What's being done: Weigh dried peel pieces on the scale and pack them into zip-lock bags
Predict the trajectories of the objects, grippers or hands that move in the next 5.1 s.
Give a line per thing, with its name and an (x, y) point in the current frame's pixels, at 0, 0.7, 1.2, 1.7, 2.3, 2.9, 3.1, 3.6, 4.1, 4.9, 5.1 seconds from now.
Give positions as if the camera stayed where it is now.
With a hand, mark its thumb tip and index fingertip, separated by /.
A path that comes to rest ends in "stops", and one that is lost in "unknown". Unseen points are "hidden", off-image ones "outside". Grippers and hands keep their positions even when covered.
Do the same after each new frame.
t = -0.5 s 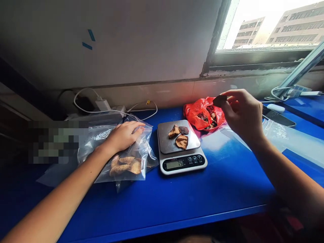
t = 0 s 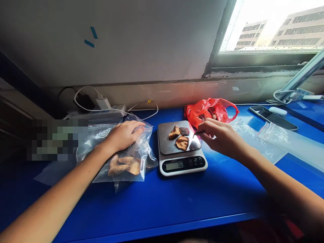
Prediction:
dark pointed dried peel: (197, 133) (187, 137) stops
right hand: (201, 132)/(198, 135) (192, 143)/(188, 144) (246, 121)/(245, 115) (235, 127)/(232, 121) (215, 121)/(210, 124) (220, 123)/(221, 125) (220, 123)/(220, 127) (230, 112)/(228, 113) (218, 127)/(219, 127) (222, 120)/(219, 120) (222, 116)/(221, 119)

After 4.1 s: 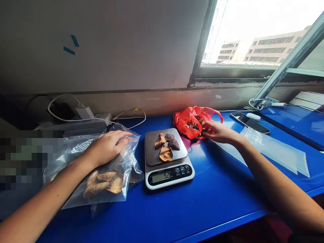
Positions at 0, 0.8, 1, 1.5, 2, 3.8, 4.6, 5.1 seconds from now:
clear zip-lock bag: (230, 148) (230, 148) (230, 148) (230, 148) (230, 148) (225, 191) (184, 231) (183, 235)
small dark dried peel: hidden (204, 127) (204, 126) (192, 131) (168, 137) (166, 147) stops
left hand: (129, 138)/(131, 136) (129, 138)/(132, 135) (129, 139)/(132, 136) (129, 138)/(133, 136) (128, 139)/(132, 136) (132, 146)/(139, 135) (166, 192)/(169, 188) (168, 195)/(170, 190)
right hand: (205, 134)/(206, 134) (208, 127)/(205, 127) (207, 124)/(207, 127) (195, 133)/(194, 135) (173, 134)/(169, 138) (217, 151)/(211, 150) (186, 189)/(176, 178) (185, 193)/(174, 181)

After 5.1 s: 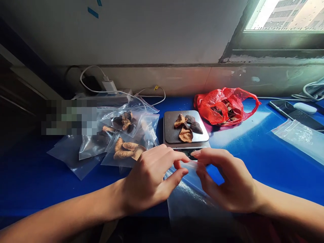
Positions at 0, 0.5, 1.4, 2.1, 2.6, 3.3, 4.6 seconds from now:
clear zip-lock bag: (195, 204) (196, 205) (200, 209) (199, 212) (176, 212) (176, 202) (177, 205)
round tan dried peel: (186, 135) (186, 135) (186, 135) (186, 135) (186, 135) (199, 135) (195, 222)
left hand: (186, 169)/(189, 166) (184, 168)/(182, 174) (180, 175)/(184, 186) (177, 188)/(185, 189) (174, 191)/(171, 204) (178, 179)/(172, 188) (178, 181)/(173, 189)
right hand: (203, 171)/(195, 158) (205, 174)/(194, 176) (207, 174)/(196, 184) (205, 197)/(216, 195) (194, 149)/(185, 135) (212, 132)/(210, 133) (197, 126)/(194, 123)

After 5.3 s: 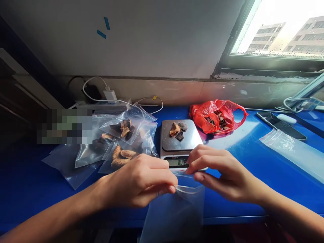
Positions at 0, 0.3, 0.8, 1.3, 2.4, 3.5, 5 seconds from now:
clear zip-lock bag: (175, 213) (176, 213) (177, 214) (181, 217) (176, 211) (174, 205) (166, 204)
curled tan dried peel: (175, 129) (175, 129) (175, 129) (175, 129) (189, 184) hidden hidden
dark rounded dried peel: (183, 126) (183, 126) (183, 126) (183, 126) (183, 126) (180, 168) (175, 166)
dark pointed dried peel: (186, 173) (183, 213) hidden hidden hidden hidden hidden
small dark dried peel: (180, 137) (179, 137) (187, 178) hidden hidden hidden hidden
left hand: (176, 187)/(170, 195) (176, 191)/(169, 198) (175, 189)/(171, 196) (181, 199)/(172, 207) (176, 187)/(170, 196) (180, 181)/(171, 170) (169, 165)/(169, 168)
right hand: (193, 172)/(188, 173) (184, 150)/(178, 142) (190, 181)/(184, 171) (178, 143)/(172, 128) (188, 158)/(181, 147) (187, 168)/(184, 168) (182, 168)/(180, 170)

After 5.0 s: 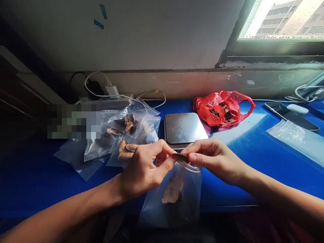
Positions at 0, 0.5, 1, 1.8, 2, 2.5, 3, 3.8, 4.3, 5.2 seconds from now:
clear zip-lock bag: (172, 194) (178, 187) (195, 185) (187, 174) (186, 180) (169, 206) (175, 198) (180, 175) (124, 114) (141, 119)
left hand: (173, 157)/(174, 160) (176, 157)/(178, 149) (171, 170)/(177, 168) (165, 134)/(161, 122) (166, 136)/(166, 125) (178, 156)/(179, 160) (164, 148)/(164, 153) (154, 131)/(153, 138) (106, 97)/(106, 99) (140, 122)/(140, 113)
right hand: (187, 160)/(185, 162) (188, 154)/(187, 160) (219, 179)/(211, 168) (201, 135)/(204, 145) (201, 141)/(203, 149) (187, 159)/(187, 167) (198, 157)/(199, 166) (211, 138)/(214, 148) (215, 125)/(220, 131) unknown

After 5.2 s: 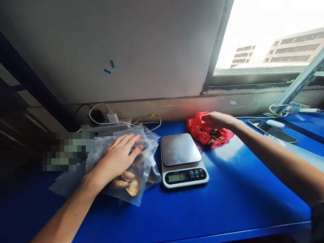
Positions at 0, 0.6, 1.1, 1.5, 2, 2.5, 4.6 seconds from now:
handful of dark dried peel: hidden hidden hidden (214, 119) (193, 126) (187, 128) hidden
left hand: (140, 146)/(139, 137) (143, 148)/(142, 139) (144, 150)/(144, 141) (143, 150)/(144, 140) (145, 151)/(145, 141) (148, 151)/(147, 139) (218, 210)/(207, 177)

